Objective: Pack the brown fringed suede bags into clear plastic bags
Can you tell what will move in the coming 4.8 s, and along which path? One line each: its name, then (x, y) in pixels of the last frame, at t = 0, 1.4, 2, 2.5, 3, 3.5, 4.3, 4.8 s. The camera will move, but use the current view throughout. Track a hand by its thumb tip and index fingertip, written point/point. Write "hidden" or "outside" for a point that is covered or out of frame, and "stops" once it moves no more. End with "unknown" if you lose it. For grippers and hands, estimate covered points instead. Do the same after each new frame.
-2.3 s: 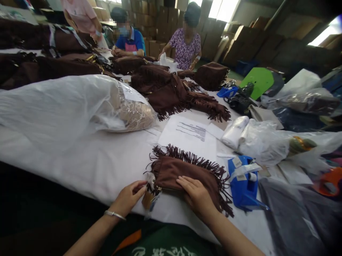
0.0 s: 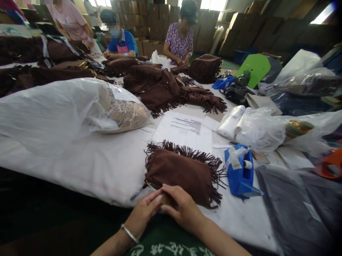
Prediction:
brown fringed suede bag: (182, 176) (168, 170) (170, 170) (176, 171) (177, 172) (172, 174) (182, 177) (188, 177)
left hand: (161, 197)/(166, 189) (143, 171)/(144, 174) (144, 178)/(145, 181) (156, 174)/(164, 171) (159, 190)/(162, 178) (143, 160)/(151, 157) (188, 194)/(208, 188) (189, 194)/(207, 187)
right hand: (166, 206)/(163, 188) (177, 166)/(163, 152) (175, 167)/(162, 154) (169, 175)/(160, 162) (170, 184)/(160, 168) (170, 196)/(156, 182) (235, 218)/(220, 216) unknown

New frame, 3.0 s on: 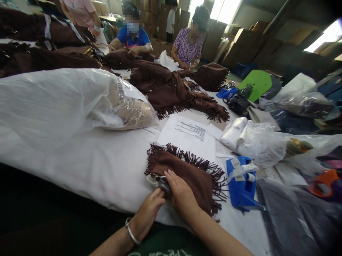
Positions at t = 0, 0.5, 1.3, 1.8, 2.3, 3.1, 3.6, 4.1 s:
brown fringed suede bag: (184, 179) (177, 174) (262, 199) (321, 212) (219, 178) (206, 142) (202, 158) (222, 175)
left hand: (167, 199)/(170, 185) (149, 164)/(157, 160) (193, 203)/(214, 199) (195, 203)/(216, 198) unknown
right hand: (175, 191)/(166, 173) (175, 204)/(162, 188) (241, 232)/(225, 229) unknown

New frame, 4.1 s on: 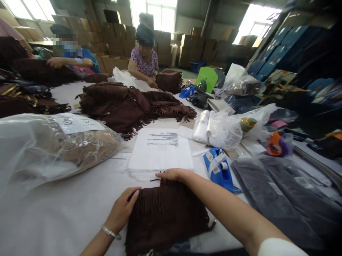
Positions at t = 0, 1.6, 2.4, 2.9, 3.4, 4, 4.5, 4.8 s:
brown fringed suede bag: (165, 217) hidden hidden (185, 187) (185, 187) (165, 199) (168, 215) (171, 239)
clear plastic bag with printed text: (160, 148) (160, 148) (161, 145) (161, 143) (167, 153) (162, 176) (169, 207) (170, 206)

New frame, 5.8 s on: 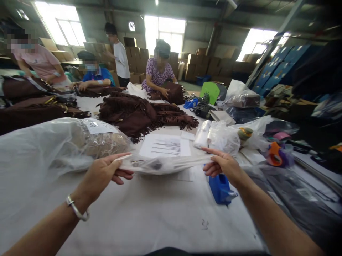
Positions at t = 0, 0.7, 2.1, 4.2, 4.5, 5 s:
brown fringed suede bag: (163, 166) (161, 175) (162, 190) (162, 186) stops
clear plastic bag with printed text: (165, 165) (163, 183) (164, 205) (162, 186) stops
small translucent sheet: hidden hidden hidden (215, 158) (174, 187) (175, 181)
small translucent sheet: hidden hidden hidden hidden (188, 182) (231, 144)
left hand: (125, 160)/(129, 153) (119, 196)/(124, 186) (129, 243)/(143, 230) unknown
right hand: (212, 156)/(204, 147) (209, 185)/(200, 180) (154, 212)/(151, 200) (219, 152)/(219, 155) (195, 179)/(195, 182) (236, 138)/(235, 139)

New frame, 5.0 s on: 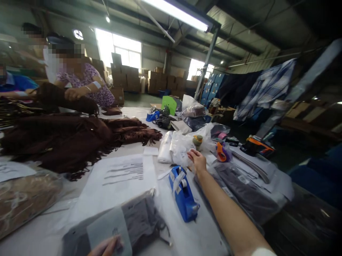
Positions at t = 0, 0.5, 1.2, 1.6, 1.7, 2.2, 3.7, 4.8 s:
brown fringed suede bag: (115, 231) (115, 231) (115, 231) (115, 231) (115, 231) (115, 231) outside outside
clear plastic bag with printed text: (116, 233) (116, 233) outside (118, 253) outside outside outside outside
small translucent sheet: (126, 231) (131, 221) outside hidden hidden hidden hidden hidden
right hand: (189, 150)/(189, 151) (179, 156)/(178, 151) outside unknown

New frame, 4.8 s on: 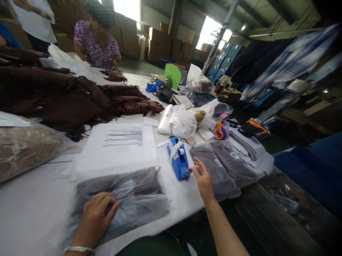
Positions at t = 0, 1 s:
piece of clear tape: (190, 165) (138, 161)
right hand: (194, 168)/(195, 160) (141, 184)/(135, 165)

